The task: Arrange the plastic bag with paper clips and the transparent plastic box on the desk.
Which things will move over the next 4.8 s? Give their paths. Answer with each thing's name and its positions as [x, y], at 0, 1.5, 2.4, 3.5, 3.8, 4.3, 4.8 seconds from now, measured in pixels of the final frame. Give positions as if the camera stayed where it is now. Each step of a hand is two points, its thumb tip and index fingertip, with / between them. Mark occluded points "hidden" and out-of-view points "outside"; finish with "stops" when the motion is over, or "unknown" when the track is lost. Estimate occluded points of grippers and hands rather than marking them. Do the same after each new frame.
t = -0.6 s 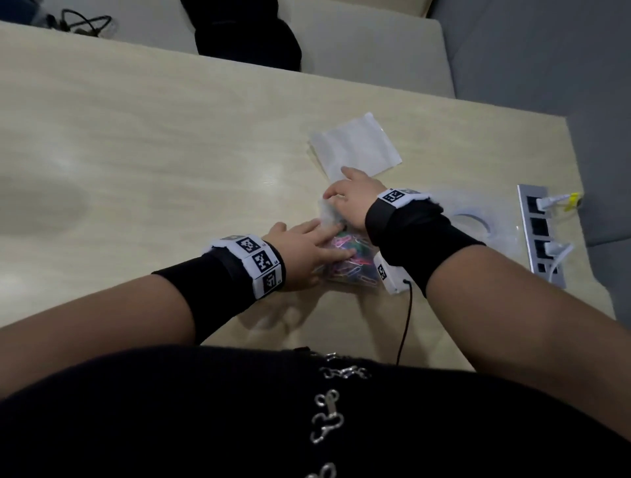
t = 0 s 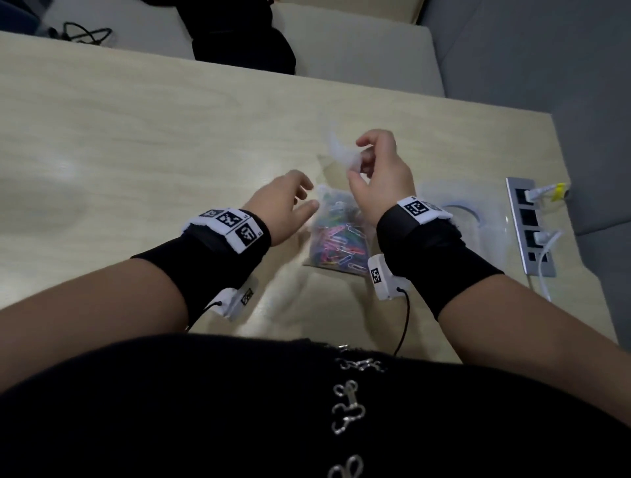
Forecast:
transparent plastic box with lid: [463, 225] [459, 267] [472, 268] [444, 258] [439, 257] [441, 249] [442, 240]
thin white tissue sheet: [341, 146] [452, 192] [435, 256] hidden hidden hidden hidden
left hand: [318, 204]/[310, 185] [443, 197]/[452, 173] [433, 295]/[428, 274] [413, 257]/[394, 234] [406, 261]/[393, 231] [414, 256]/[400, 224] [416, 246]/[408, 223]
right hand: [354, 167]/[358, 143] [538, 225]/[524, 227] [563, 230]/[545, 226] [420, 299]/[429, 258] [433, 291]/[445, 260] [462, 264]/[494, 240] [471, 256]/[475, 238]

